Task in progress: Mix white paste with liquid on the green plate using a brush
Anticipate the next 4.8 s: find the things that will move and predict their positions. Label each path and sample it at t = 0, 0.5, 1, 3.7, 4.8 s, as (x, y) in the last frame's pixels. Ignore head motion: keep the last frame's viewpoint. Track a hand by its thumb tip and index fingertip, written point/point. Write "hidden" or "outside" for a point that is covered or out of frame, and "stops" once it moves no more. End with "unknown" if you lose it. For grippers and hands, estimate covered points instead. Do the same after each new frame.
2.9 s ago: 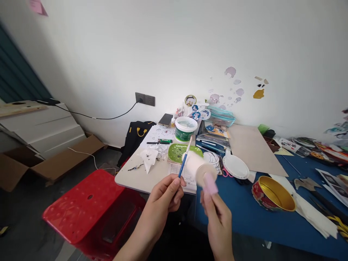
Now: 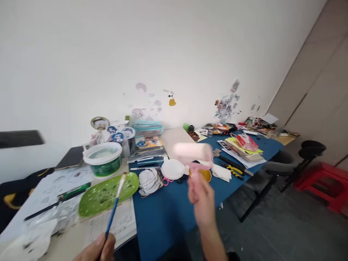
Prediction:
pink lint roller: (192, 154) (221, 153) (219, 157) stops
blue paintbrush: hidden hidden (149, 186) (164, 185) (164, 186)
green and white paste tub: (104, 159) (104, 159) (104, 159) hidden (67, 180)
right hand: (199, 177)/(192, 173) (228, 158)/(226, 155) (224, 162)/(222, 168) (161, 193)/(160, 203) (161, 194)/(161, 201)

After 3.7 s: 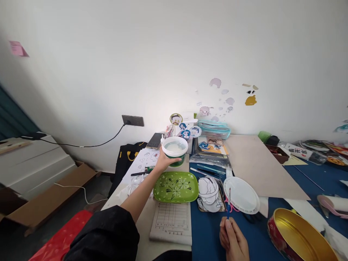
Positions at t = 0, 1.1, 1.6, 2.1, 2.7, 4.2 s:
blue paintbrush: (229, 208) (228, 209) (221, 207) (210, 190) (206, 196) (208, 200)
green and white paste tub: hidden (152, 160) (159, 157) (159, 162) (161, 165) (162, 167)
right hand: (226, 219)/(221, 227) (225, 219)/(221, 225) (219, 217)/(220, 208) (217, 190)/(206, 189) (215, 194)/(205, 198) (221, 196)/(208, 203)

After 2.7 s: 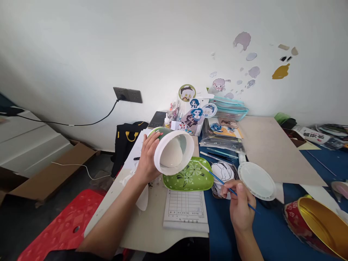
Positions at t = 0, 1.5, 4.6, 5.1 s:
blue paintbrush: (227, 186) (230, 191) (225, 162) (225, 163)
green and white paste tub: (172, 152) (173, 154) (181, 171) (186, 173)
left hand: (175, 163)/(162, 141) (179, 172)/(156, 141) unknown
right hand: (238, 184)/(226, 189) (248, 189)/(229, 194) (185, 186)/(214, 165) (184, 188)/(212, 168)

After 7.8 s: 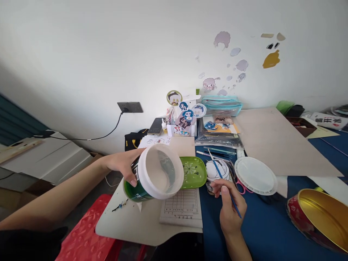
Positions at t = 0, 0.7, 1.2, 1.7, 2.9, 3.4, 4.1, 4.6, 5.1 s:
blue paintbrush: (224, 183) (227, 180) (223, 183) (214, 179) (177, 205) (219, 187) (218, 181) (219, 180) (222, 178)
green and white paste tub: (154, 173) (153, 168) (152, 168) (154, 166) (158, 172) (158, 167) (163, 160) (165, 159) (168, 158)
left hand: (136, 186)/(160, 162) (142, 172)/(162, 163) (145, 171)/(160, 156) (145, 167)/(162, 161) unknown
right hand: (223, 187)/(214, 185) (226, 184)/(217, 182) (228, 189)/(213, 182) (196, 190)/(206, 181) (149, 208)/(181, 180) (217, 186)/(207, 176) (223, 183)/(216, 180) (226, 181)/(217, 181) (236, 182)/(223, 179)

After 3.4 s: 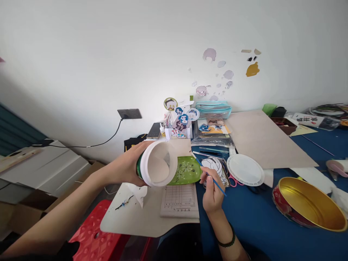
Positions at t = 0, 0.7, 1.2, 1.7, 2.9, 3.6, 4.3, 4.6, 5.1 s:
blue paintbrush: (211, 178) (210, 174) (212, 173) (214, 171) (222, 172) (221, 172) (221, 172) (221, 172) (217, 171)
green and white paste tub: (158, 163) (162, 157) (164, 157) (167, 155) (176, 154) (172, 153) (171, 153) (171, 153) (168, 154)
left hand: (148, 180)/(159, 144) (153, 172)/(167, 139) (155, 172)/(168, 139) (159, 169)/(172, 140) (170, 168)/(181, 139) (165, 167)/(177, 138) (165, 169)/(177, 138) (165, 168)/(176, 138) (162, 170)/(173, 138)
right hand: (209, 177)/(200, 169) (215, 174)/(209, 173) (217, 173)/(210, 174) (225, 173)/(215, 172) (234, 173)/(224, 172) (234, 173)/(223, 173) (234, 173)/(224, 173) (234, 173)/(224, 173) (229, 172)/(220, 171)

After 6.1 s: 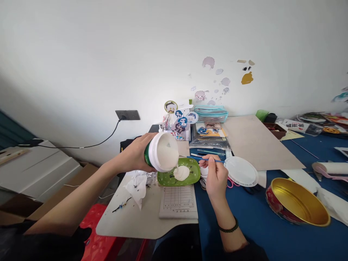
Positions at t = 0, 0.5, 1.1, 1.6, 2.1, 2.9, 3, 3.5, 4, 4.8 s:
blue paintbrush: (201, 159) (201, 162) (203, 166) (200, 172) (199, 171) (203, 172) (205, 172) (202, 172) (206, 171) (204, 174)
green and white paste tub: (162, 152) (161, 151) (161, 151) (147, 154) (136, 162) (134, 168) (134, 168) (130, 170) (126, 173) (124, 174)
left hand: (158, 169)/(163, 136) (159, 168)/(160, 135) (163, 167)/(155, 138) (152, 161)/(137, 139) (133, 165)/(135, 146) (132, 172)/(135, 151) (131, 173)/(134, 152) (128, 177)/(129, 154) (125, 182)/(123, 155) (127, 186)/(121, 157)
right hand: (212, 158)/(203, 159) (212, 160)/(203, 162) (212, 165)/(203, 166) (208, 173)/(199, 172) (206, 173)/(198, 171) (211, 173)/(203, 171) (212, 173)/(204, 171) (209, 173)/(201, 172) (218, 169)/(210, 170) (212, 170)/(205, 173)

